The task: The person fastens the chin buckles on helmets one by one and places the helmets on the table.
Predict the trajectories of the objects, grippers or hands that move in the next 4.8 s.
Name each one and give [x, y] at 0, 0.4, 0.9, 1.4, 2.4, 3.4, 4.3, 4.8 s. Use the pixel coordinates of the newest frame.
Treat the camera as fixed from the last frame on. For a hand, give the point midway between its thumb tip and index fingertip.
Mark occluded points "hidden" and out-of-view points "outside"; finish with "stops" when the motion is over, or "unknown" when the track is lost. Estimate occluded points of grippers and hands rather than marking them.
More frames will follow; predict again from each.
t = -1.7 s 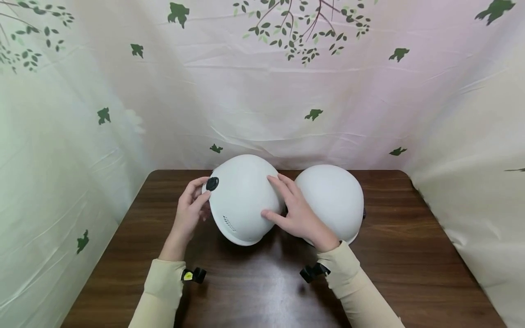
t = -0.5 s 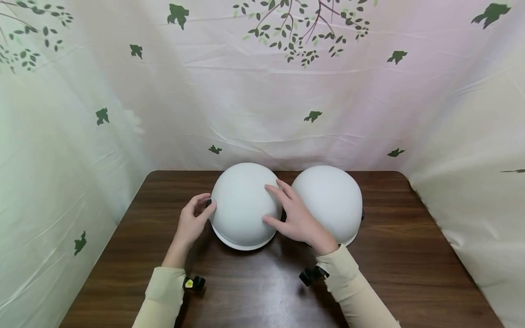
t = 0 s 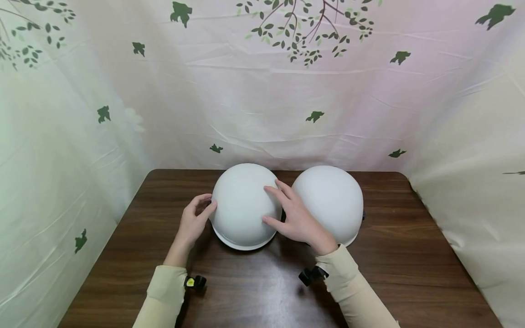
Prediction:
left hand: [216, 200] [226, 201] [246, 205] [243, 203] [299, 218] [303, 215] [304, 213] [304, 208]
right hand: [268, 204] [266, 207] [290, 192] [329, 188] [331, 189] [331, 189] [335, 189] [349, 184]

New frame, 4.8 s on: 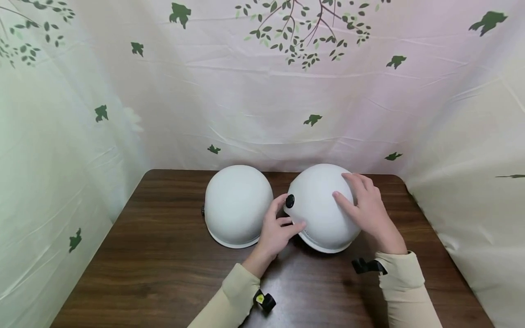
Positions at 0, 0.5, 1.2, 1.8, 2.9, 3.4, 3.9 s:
left hand: [301, 209] [299, 204] [300, 196] [303, 194] [311, 190] stops
right hand: [345, 186] [353, 182] [359, 182] [349, 190] [330, 191] [330, 189] [336, 185]

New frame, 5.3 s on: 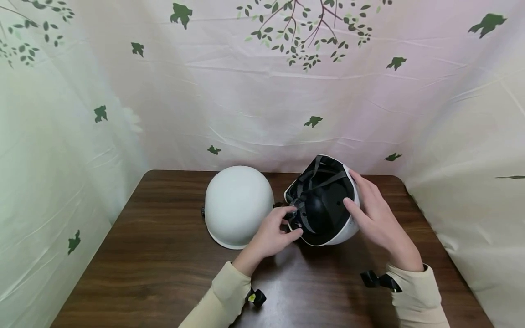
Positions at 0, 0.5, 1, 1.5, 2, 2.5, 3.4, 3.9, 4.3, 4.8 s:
left hand: [303, 220] [296, 216] [295, 218] [295, 214] [292, 209] [289, 206] [289, 203] [288, 202] [284, 201] [282, 197]
right hand: [353, 185] [356, 186] [359, 186] [362, 187] [366, 190] [366, 192] [366, 199] [367, 198] [371, 193] [347, 182]

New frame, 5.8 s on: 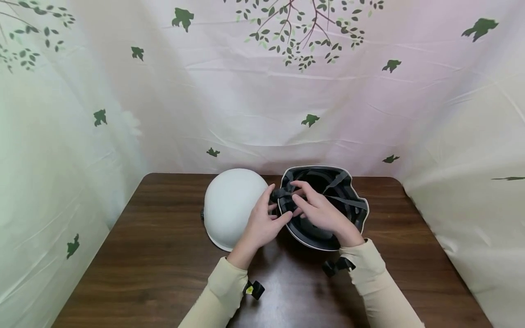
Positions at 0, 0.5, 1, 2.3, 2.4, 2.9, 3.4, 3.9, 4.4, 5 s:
white helmet: [322, 207] [322, 208] [316, 204] stops
left hand: [286, 198] [287, 198] [285, 192] [288, 187] [288, 187] [285, 181] stops
right hand: [296, 189] [296, 192] [295, 189] [302, 190] [304, 190] [306, 190] [306, 191] [305, 191] [303, 190] [300, 191]

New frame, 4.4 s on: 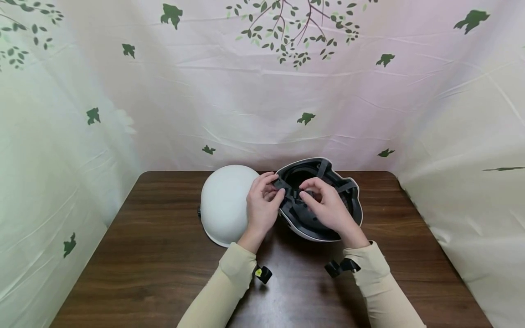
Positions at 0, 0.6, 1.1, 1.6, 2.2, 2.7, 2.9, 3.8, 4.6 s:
left hand: [285, 183] [283, 180] [284, 181] [289, 187] [294, 195] stops

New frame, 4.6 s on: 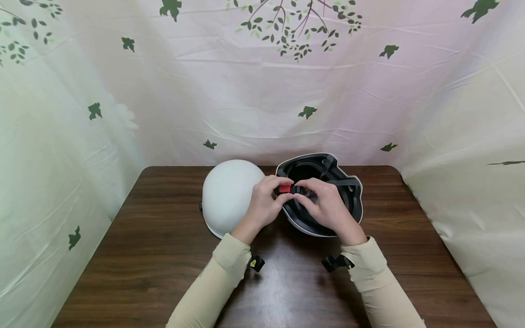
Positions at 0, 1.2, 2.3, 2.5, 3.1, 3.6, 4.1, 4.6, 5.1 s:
left hand: [298, 189] [295, 189] [297, 189] [297, 190] [297, 191] [300, 191] [303, 192] [299, 201] [294, 203]
right hand: [299, 192] [298, 193] [297, 192] [296, 193] [297, 194] [300, 194] [304, 195] [328, 189] [352, 184]

